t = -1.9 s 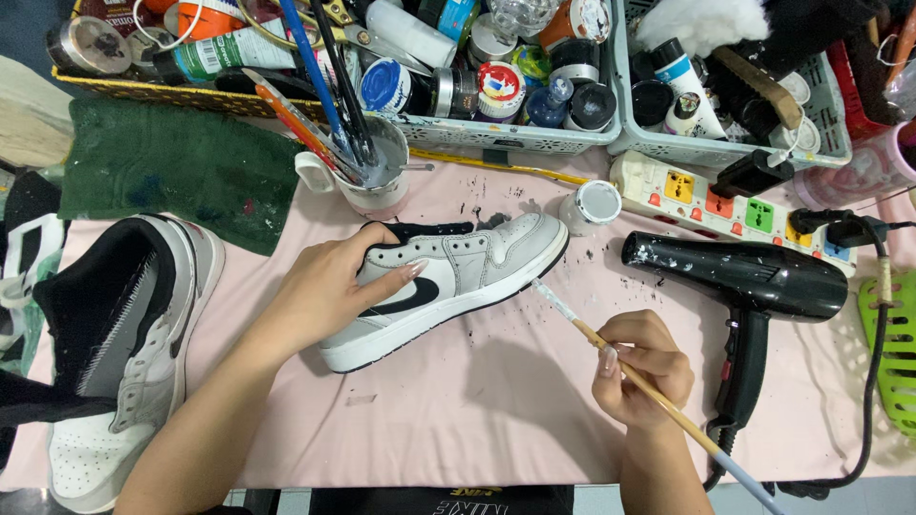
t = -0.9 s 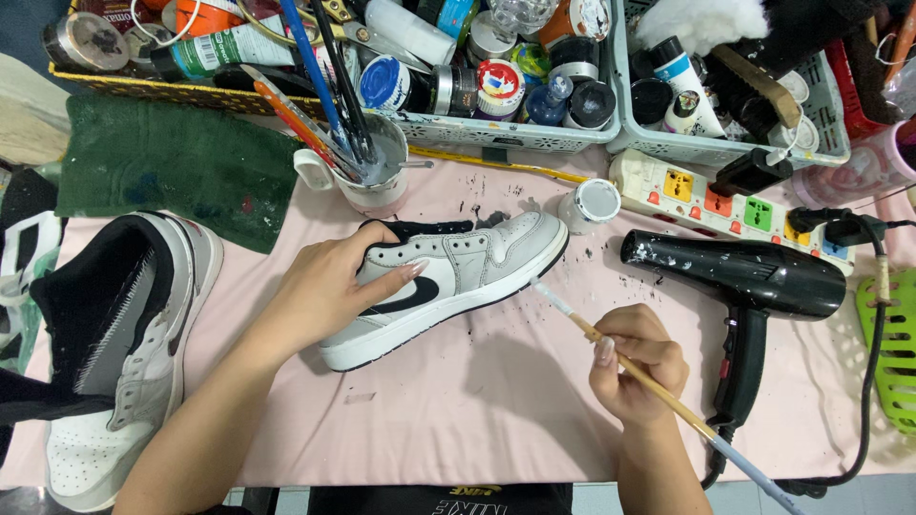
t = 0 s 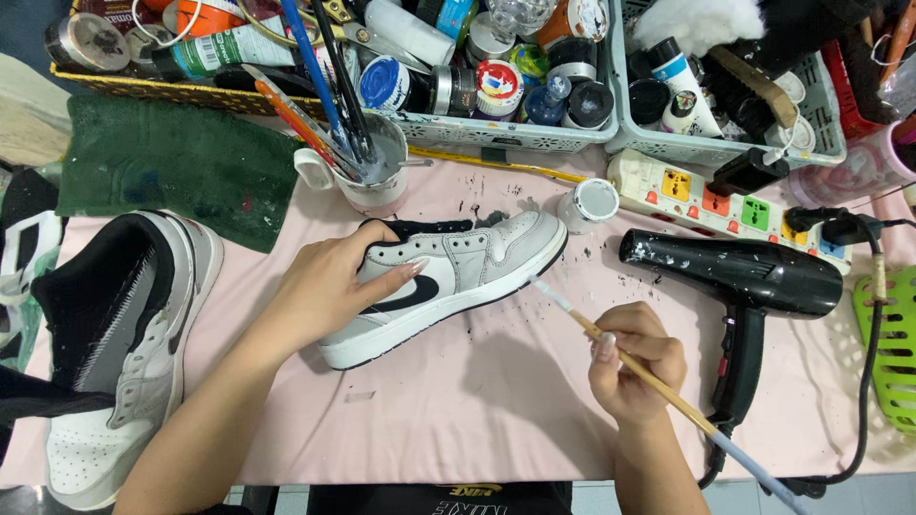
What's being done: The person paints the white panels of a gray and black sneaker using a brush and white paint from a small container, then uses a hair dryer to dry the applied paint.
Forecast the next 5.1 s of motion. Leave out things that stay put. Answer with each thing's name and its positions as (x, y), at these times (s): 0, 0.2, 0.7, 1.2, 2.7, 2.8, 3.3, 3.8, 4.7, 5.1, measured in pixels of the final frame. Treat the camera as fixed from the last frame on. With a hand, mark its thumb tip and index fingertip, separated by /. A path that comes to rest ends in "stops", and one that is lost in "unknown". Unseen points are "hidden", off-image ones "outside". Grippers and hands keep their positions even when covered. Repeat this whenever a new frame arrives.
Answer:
long wooden paintbrush with blue end: (670, 396) (661, 406) (720, 371) (716, 381) (727, 383) (714, 383) (690, 390) (669, 396) (653, 399) (723, 402)
right hand: (601, 332)/(627, 340) (578, 345)/(603, 349) (634, 318)/(652, 325) (611, 316)/(633, 325) (613, 313)/(635, 320) (633, 304)/(658, 314) (632, 318)/(654, 327) (612, 318)/(630, 328) (602, 327)/(618, 340) (634, 335)/(641, 338)

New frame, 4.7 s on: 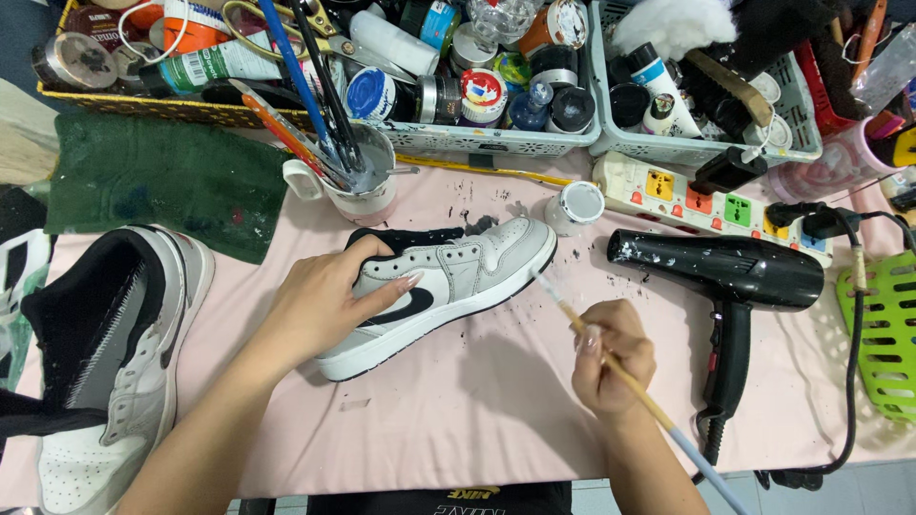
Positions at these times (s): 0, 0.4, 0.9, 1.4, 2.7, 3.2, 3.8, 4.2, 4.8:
gray, white and black sneaker: (428, 292) (427, 291) (417, 284) (420, 279) (413, 273) stops
long wooden paintbrush with blue end: (641, 396) (709, 396) (793, 347) (698, 213) (708, 220) (786, 240) (789, 299) (711, 379) (707, 375)
left hand: (407, 287)/(384, 254) (404, 285)/(383, 253) (391, 276)/(377, 247) (400, 281)/(379, 255) (395, 266)/(380, 248) stops
right hand: (590, 327)/(606, 339) (622, 333)/(629, 337) (753, 291)/(754, 302) (614, 198)/(630, 203) (626, 204)/(635, 208) (692, 206)/(695, 217) (694, 247)/(707, 255) (606, 317)/(627, 319) (612, 305)/(635, 307)

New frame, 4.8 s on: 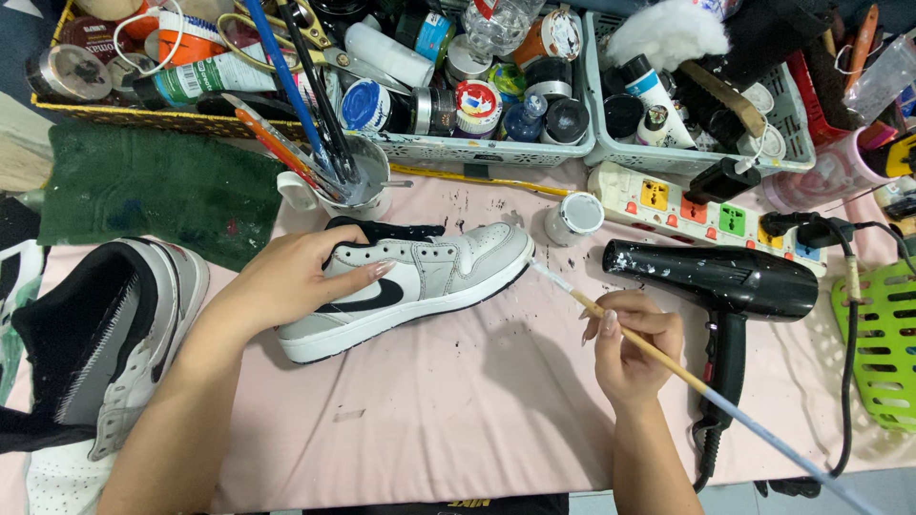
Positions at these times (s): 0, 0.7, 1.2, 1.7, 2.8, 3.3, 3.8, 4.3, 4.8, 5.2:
long wooden paintbrush with blue end: (697, 385) (705, 383) (696, 381) (687, 392) (679, 391) (640, 397) (663, 412) (601, 423) (589, 432) (594, 430)
right hand: (602, 315)/(625, 317) (602, 318)/(623, 319) (592, 315)/(612, 316) (582, 325)/(602, 325) (572, 327)/(592, 331) (540, 340)/(562, 342) (569, 339)/(590, 348) (508, 348)/(529, 358) (505, 349)/(522, 358) (508, 347)/(532, 357)

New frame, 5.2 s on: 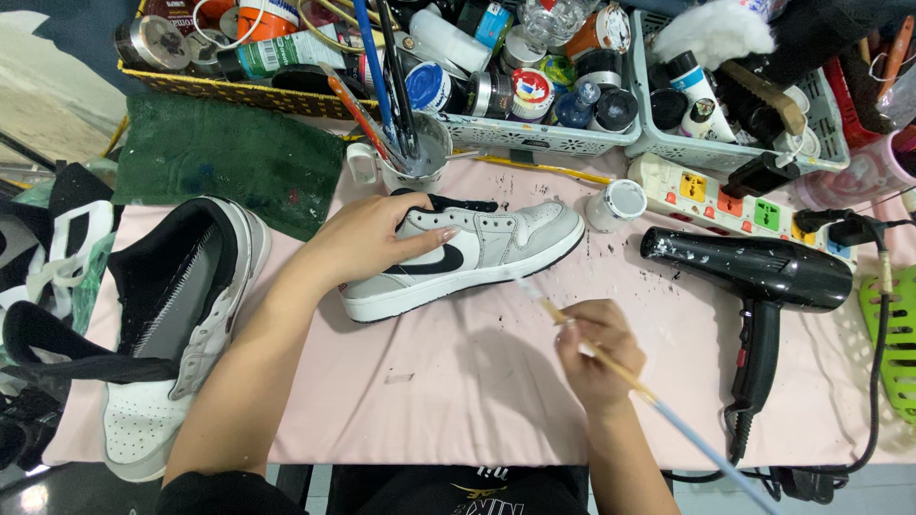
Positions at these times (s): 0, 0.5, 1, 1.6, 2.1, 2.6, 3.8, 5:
long wooden paintbrush with blue end: (647, 396) (669, 391) (654, 397) (754, 397) (730, 341) (685, 376) (653, 388) (696, 380)
right hand: (563, 318)/(587, 327) (598, 315)/(622, 327) (574, 323)/(599, 330) (690, 317)/(709, 328) (628, 295)/(645, 300) (626, 305)/(648, 317) (571, 320)/(592, 327) (642, 307)/(658, 319)

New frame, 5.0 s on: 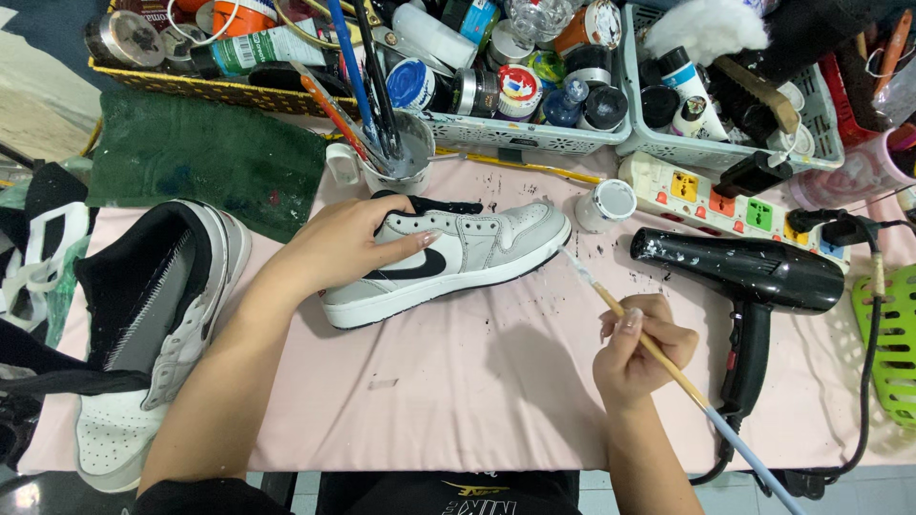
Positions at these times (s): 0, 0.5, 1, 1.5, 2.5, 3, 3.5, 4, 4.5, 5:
gray, white and black sneaker: (442, 255) (442, 256) (446, 255) (446, 260) (453, 277) (451, 281) (449, 290) (452, 310) (475, 372) (471, 351)
long wooden paintbrush with blue end: (687, 386) (669, 396) (702, 372) (788, 370) (758, 409) (757, 397) (750, 384) (749, 378) (757, 378) (750, 374)
left hand: (428, 243)/(406, 229) (430, 243)/(407, 233) (430, 245)/(408, 233) (427, 255)/(414, 229) (436, 327)/(416, 297) (427, 274)/(383, 263) (451, 276)/(394, 238) (459, 337)/(432, 275) (491, 367)/(521, 312) (416, 344)/(445, 306)
right hand: (632, 310)/(648, 323) (588, 323)/(606, 331) (610, 310)/(625, 316) (724, 301)/(724, 314) (684, 337)/(692, 349) (687, 333)/(693, 342) (693, 334)/(699, 343) (710, 335)/(709, 341) (739, 345)/(725, 342) (731, 340)/(720, 337)

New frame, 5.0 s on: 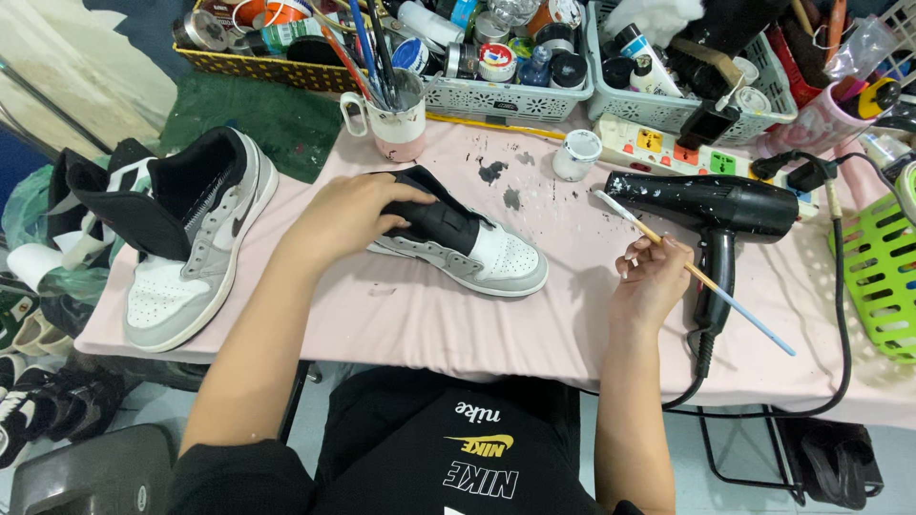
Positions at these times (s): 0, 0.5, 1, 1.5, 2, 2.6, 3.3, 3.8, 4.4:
gray, white and black sneaker: (447, 235) (454, 232) (510, 190) (494, 188) (503, 165) (546, 123) (554, 114) stops
long wooden paintbrush with blue end: (691, 269) (694, 273) (702, 277) (572, 316) (581, 266) (711, 251) (715, 254) (700, 246) (688, 238)
left hand: (403, 229)/(426, 197) (449, 254)/(456, 231) (476, 180)/(497, 167) (443, 259)/(454, 235) (484, 265)/(510, 193) (551, 198)/(580, 141) (572, 191)/(593, 127) stops
right hand: (671, 240)/(663, 242) (671, 243)/(665, 246) (688, 241)/(677, 246) (521, 306)/(551, 285) (529, 262)/(573, 241) (720, 220)/(715, 199) (673, 205)/(674, 222) (658, 198)/(661, 209) (637, 186)/(642, 198)

